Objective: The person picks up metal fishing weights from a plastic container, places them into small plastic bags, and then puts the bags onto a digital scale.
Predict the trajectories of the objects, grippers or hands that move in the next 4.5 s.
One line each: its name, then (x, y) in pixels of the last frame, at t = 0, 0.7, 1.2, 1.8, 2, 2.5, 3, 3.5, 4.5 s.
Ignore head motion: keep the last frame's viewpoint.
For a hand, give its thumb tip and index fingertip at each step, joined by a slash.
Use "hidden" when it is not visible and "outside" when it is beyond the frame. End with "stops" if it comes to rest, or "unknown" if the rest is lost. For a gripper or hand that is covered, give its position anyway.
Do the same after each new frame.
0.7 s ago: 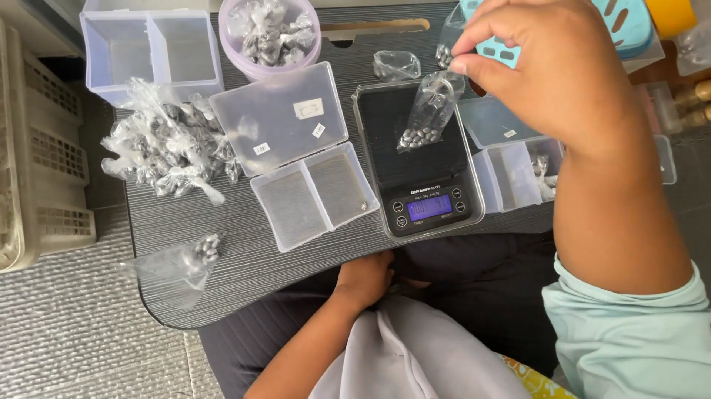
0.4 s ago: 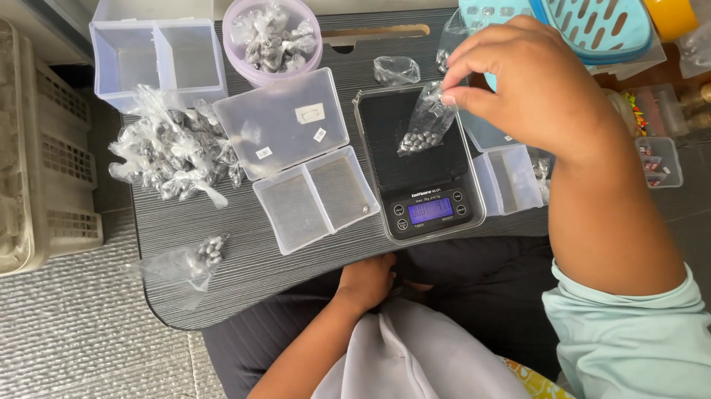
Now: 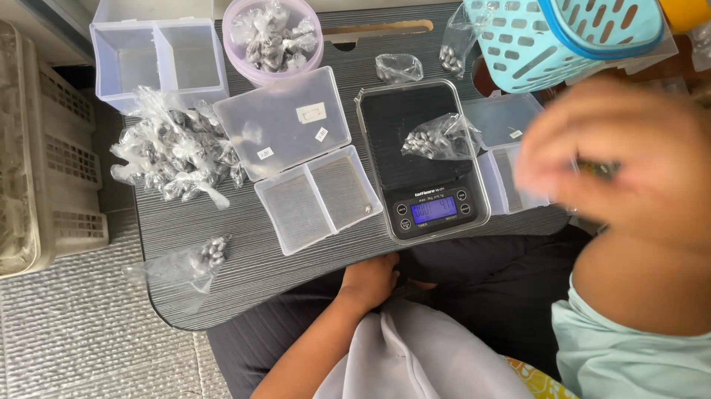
small clear plastic bag of metal weights: (435, 139) (435, 139) (435, 139) (433, 133) (454, 164) (356, 323) (149, 283) (165, 274) (192, 267)
small clear plastic bag of metal weights: (192, 266) (192, 266) (192, 266) (192, 266) (192, 266) (192, 266) (266, 273) (477, 127) (431, 123)
left hand: (395, 274)/(391, 266) (405, 265)/(399, 255) (404, 267)/(399, 256) (403, 271)/(406, 261) (413, 306)/(427, 290) (346, 362)/(363, 365) (160, 285)/(200, 265) (177, 260)/(206, 240) (207, 257)/(222, 251)
right hand: (524, 192)/(521, 193) (413, 286)/(421, 271) (412, 298)/(410, 278) (434, 154)/(452, 101) (475, 172)/(476, 168) (290, 340)/(266, 292) (254, 280)/(255, 272) (503, 103)/(494, 98) (446, 102)/(442, 106)

